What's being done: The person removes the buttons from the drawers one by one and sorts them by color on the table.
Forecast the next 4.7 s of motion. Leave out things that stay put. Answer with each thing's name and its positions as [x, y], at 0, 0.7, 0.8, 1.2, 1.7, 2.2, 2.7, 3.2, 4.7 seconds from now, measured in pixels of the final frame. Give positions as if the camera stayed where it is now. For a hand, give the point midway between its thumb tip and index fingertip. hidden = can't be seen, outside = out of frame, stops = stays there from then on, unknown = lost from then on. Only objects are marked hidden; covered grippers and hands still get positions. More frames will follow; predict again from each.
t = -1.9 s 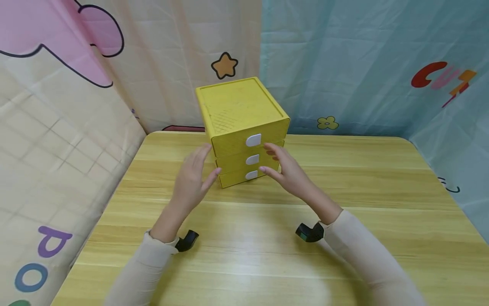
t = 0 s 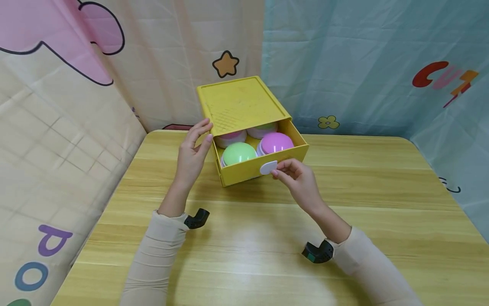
yellow drawer with white handle: [259, 156] [263, 165] [263, 167] [266, 169] stops
pink button with white base: [276, 144] [276, 144] [276, 144] [276, 144] [276, 144] [276, 144] [286, 170] [289, 156] [347, 196]
right hand: [273, 172] [283, 195] [285, 197] [288, 202] [306, 184] [287, 165] [277, 178] [284, 159] [344, 194]

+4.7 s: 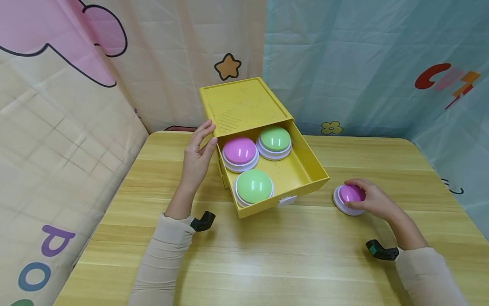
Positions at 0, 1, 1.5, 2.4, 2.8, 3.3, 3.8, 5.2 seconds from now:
green button with white base: [254, 187] [254, 187] [254, 187] [255, 186] [259, 176] [294, 154] [345, 171] [368, 235]
right hand: [346, 195] [311, 166] [262, 173] [252, 187] [257, 176] [297, 155] [349, 172] [372, 236]

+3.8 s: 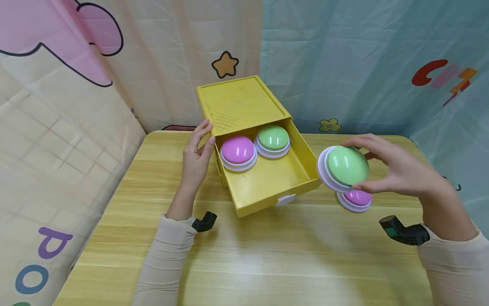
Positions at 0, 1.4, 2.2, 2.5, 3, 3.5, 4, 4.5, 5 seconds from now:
green button with white base: [344, 168] [367, 233] stops
right hand: [347, 169] [371, 233] [368, 221] [358, 197] [329, 161] [284, 141] [268, 144] stops

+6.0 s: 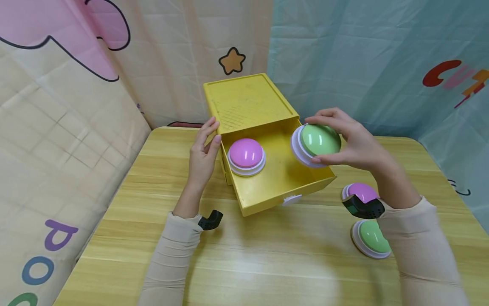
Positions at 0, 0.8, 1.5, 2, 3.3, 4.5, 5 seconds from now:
green button with white base: [316, 143] [401, 190] [420, 235] [417, 241] [410, 245] stops
right hand: [310, 143] [392, 186] [416, 222] [415, 231] [367, 173] [255, 150] [246, 157]

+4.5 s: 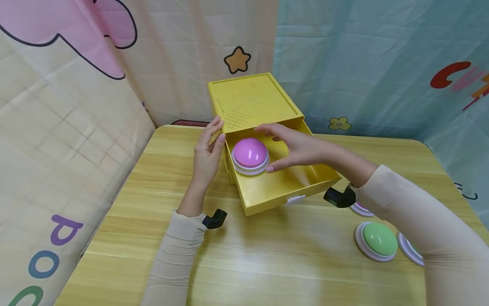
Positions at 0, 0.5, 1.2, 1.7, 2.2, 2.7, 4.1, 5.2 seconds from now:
pink button with white base: [250, 156] [250, 156] [256, 162] [283, 153] [334, 151] [380, 162] [402, 204] [403, 205]
right hand: [259, 150] [250, 157] [255, 160] [283, 151] [337, 150] [383, 162] [409, 200] [307, 205]

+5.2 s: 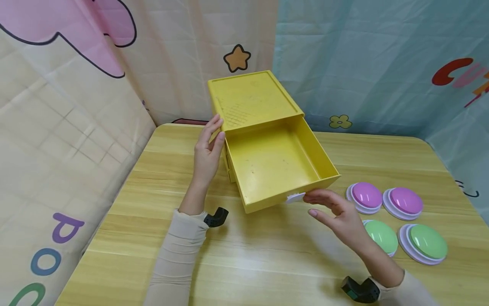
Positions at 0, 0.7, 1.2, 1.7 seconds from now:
yellow drawer with white handle: [277, 167] [276, 162] [270, 150] [265, 140]
right hand: [307, 203] [293, 192] [282, 167] [271, 147]

